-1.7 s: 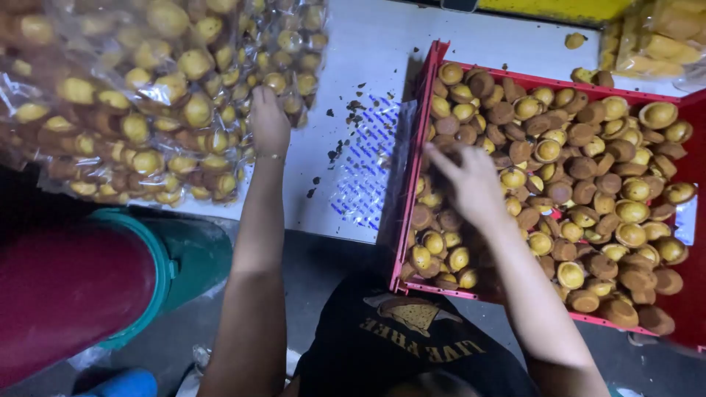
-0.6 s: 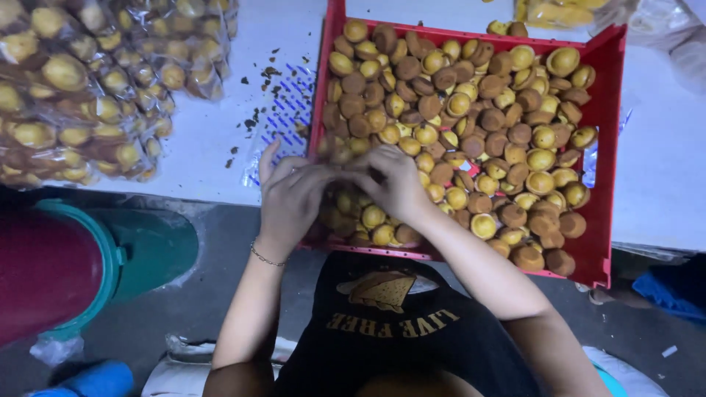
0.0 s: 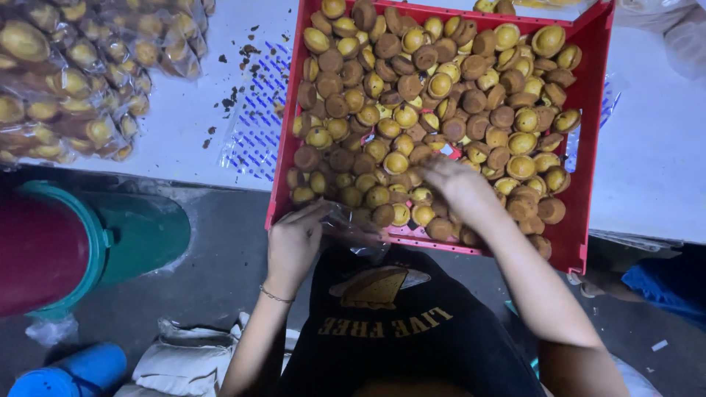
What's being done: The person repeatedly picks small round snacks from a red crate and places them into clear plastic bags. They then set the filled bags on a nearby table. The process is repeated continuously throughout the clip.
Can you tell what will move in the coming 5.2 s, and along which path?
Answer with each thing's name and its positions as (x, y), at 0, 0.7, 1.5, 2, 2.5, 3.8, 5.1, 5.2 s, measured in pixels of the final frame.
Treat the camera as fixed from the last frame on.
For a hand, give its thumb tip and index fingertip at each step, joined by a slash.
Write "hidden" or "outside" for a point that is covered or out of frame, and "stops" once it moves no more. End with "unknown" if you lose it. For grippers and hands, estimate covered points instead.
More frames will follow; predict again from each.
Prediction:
clear plastic snack bag: (353, 229) (336, 233) (332, 238) (338, 235) (344, 231) (314, 265) (210, 249) (203, 254)
handful of small round cakes: hidden (391, 192) (396, 178) (398, 166) (332, 155) hidden hidden hidden
small round yellow cake: hidden hidden hidden hidden hidden hidden (289, 198) (217, 245)
left hand: (318, 221)/(333, 211) (290, 244)/(313, 229) (295, 240)/(313, 229) (303, 240)/(324, 226) (319, 237)/(336, 216) (314, 289)/(314, 247) (190, 266)/(213, 224) (184, 260)/(208, 220)
right hand: (430, 192)/(420, 185) (387, 209)/(379, 188) (397, 189)/(392, 176) (385, 186)/(402, 147) (338, 167)/(322, 150) (329, 254)/(330, 257) (291, 204)/(299, 190) (209, 258)/(213, 245)

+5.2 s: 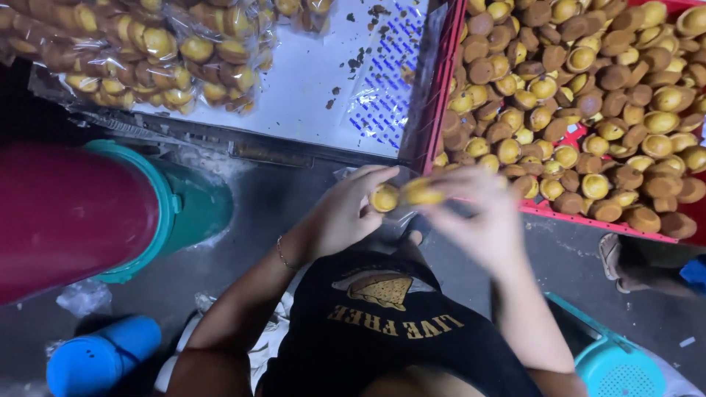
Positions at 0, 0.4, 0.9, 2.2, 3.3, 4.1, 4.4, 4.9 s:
clear plastic snack bag: (392, 204) (371, 184) (397, 134) (380, 139) (300, 16) (300, 25) stops
empty blue-printed plastic wrapper: (386, 83) (386, 83) (386, 83) (386, 83) (386, 83) (398, 53) (408, 30) (531, 7)
small round yellow cake: (420, 193) (371, 185) hidden hidden hidden hidden hidden hidden
left hand: (370, 209)/(399, 169) (361, 194)/(386, 151) (388, 154)/(412, 112) (367, 150)/(390, 112) (295, 25)/(302, 30) (377, 33)/(385, 37) (381, 28)/(391, 14) (313, 165)/(311, 158)
right hand: (407, 207)/(417, 192) (377, 195)/(380, 159) (391, 161)/(386, 138) (379, 151)/(375, 140) (479, 214)/(477, 204) (491, 218)/(487, 205) (476, 169)/(514, 121) outside

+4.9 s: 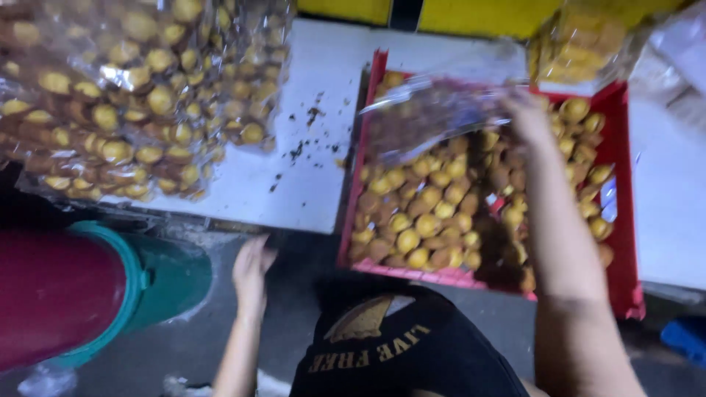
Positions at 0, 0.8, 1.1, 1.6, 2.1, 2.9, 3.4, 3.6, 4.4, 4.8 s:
empty blue-printed plastic wrapper: (441, 105) (564, 60) stops
blue-printed plastic packet for bags: hidden (594, 184) (600, 161) (615, 177) (555, 153) (334, 110) (330, 164) (319, 168) stops
stack of clear plastic bags: hidden hidden hidden (622, 169) (568, 145) (302, 146) (231, 249) (270, 222) (291, 215) (299, 200)
left hand: (257, 243)/(257, 236) (323, 307)/(322, 295) (352, 329)/(350, 319) (350, 339)/(350, 325) (432, 235)/(431, 216) (293, 220)/(304, 229) (225, 271)/(229, 260) (257, 246)/(263, 246) (230, 246)/(276, 229) (282, 209)/(274, 204)
right hand: (494, 94)/(499, 88) (607, 163)/(622, 172) (595, 168)/(611, 170) (632, 173)/(629, 183) (586, 165)/(580, 149) outside (320, 100)/(336, 51) (280, 157)/(281, 155) (324, 200)/(325, 201) (335, 182)/(322, 184)

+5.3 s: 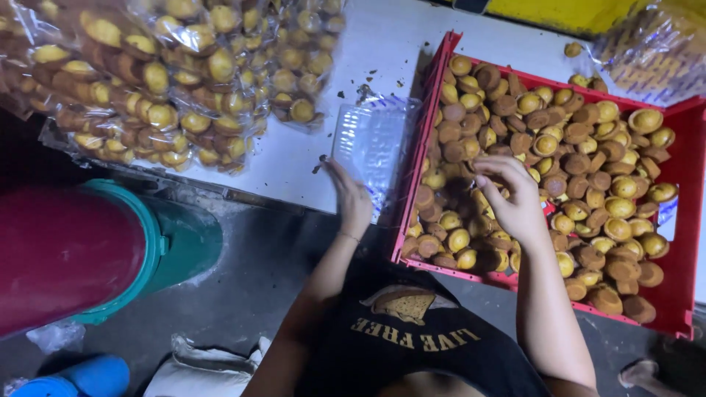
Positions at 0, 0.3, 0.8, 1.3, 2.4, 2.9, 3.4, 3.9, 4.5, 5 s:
clear plastic snack bag: hidden hidden (349, 164) (456, 296) (458, 321) (446, 306) (448, 310) (481, 264) (485, 228) (469, 308)
handful of small round cakes: hidden hidden hidden hidden (473, 212) (478, 194) (463, 143) (527, 91) (506, 208) (486, 320)
left hand: (356, 187)/(333, 161) (366, 187)/(378, 173) (364, 176)/(367, 178) (471, 287)/(461, 299) (441, 333)/(453, 321) (420, 310)/(437, 299) (414, 299)/(439, 293) (458, 257)/(475, 239) (585, 234)/(568, 249) (483, 348)/(476, 304)
right hand: (477, 178)/(474, 168) (436, 231)/(431, 209) (441, 255)/(439, 232) (486, 276)/(483, 283) (481, 228)/(473, 214) (476, 210)/(475, 181) (458, 163)/(464, 129) (513, 96)/(543, 75) (486, 244)/(480, 236) (458, 243)/(453, 222)

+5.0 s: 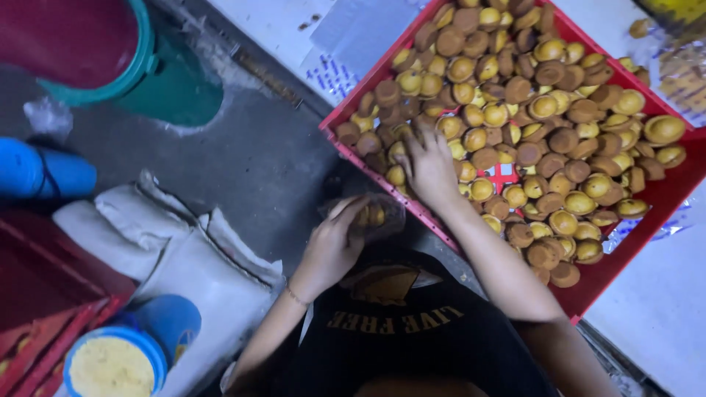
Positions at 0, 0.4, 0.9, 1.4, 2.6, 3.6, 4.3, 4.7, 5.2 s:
clear plastic snack bag: (373, 216) (364, 209) (355, 188) (312, 134) outside stops
clear plastic snack bag: hidden hidden hidden hidden (355, 42) (406, 209) (381, 210) (377, 191) (380, 186)
small round yellow cake: hidden hidden (432, 142) (283, 114) hidden hidden hidden hidden hidden
handful of small round cakes: hidden hidden hidden hidden hidden hidden (448, 116) (405, 126) (523, 181)
left hand: (355, 238)/(370, 198) (356, 224)/(379, 185) (337, 199)/(363, 153) (280, 88)/(294, 86) (360, 68)/(359, 69) (380, 204)/(379, 213) (350, 192)/(363, 195) (347, 170)/(361, 177) (360, 154)/(373, 169)
right hand: (396, 155)/(402, 133) (368, 222)/(360, 223) (436, 148)/(450, 132) (295, 115)/(320, 128) (412, 156)/(411, 146) (445, 191)/(441, 196) (438, 134)/(453, 106) (401, 151)/(400, 123) (501, 176)/(559, 179)

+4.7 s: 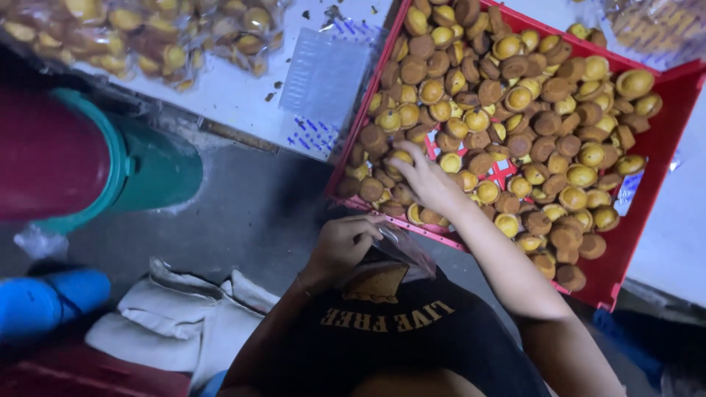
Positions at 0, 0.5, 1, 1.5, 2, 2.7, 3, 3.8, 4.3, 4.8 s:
clear plastic snack bag: (403, 245) (406, 243) (455, 236) (472, 190) (387, 257) (416, 271) (402, 261) (349, 207) (291, 147) (226, 66)
handful of small round cakes: (399, 162) (529, 178) (530, 161) (479, 190) (455, 222) (417, 273) (401, 258) (346, 207) (290, 146) (224, 66)
left hand: (367, 234)/(383, 236) (376, 218)/(393, 228) (425, 220)/(447, 211) (459, 194)/(480, 168) (440, 294)/(434, 264) (407, 293)/(419, 249) (412, 283)/(426, 240) (338, 221)/(365, 176) (267, 140)/(276, 135) (282, 66)/(295, 80)
right hand: (403, 185)/(394, 162) (506, 180)/(561, 169) (502, 171)/(553, 143) (466, 217)/(462, 191) (423, 259)/(419, 257) (495, 191)/(501, 180) (429, 264)/(422, 263) (352, 219)/(364, 209) (323, 173)/(316, 151) (450, 276)/(447, 247)

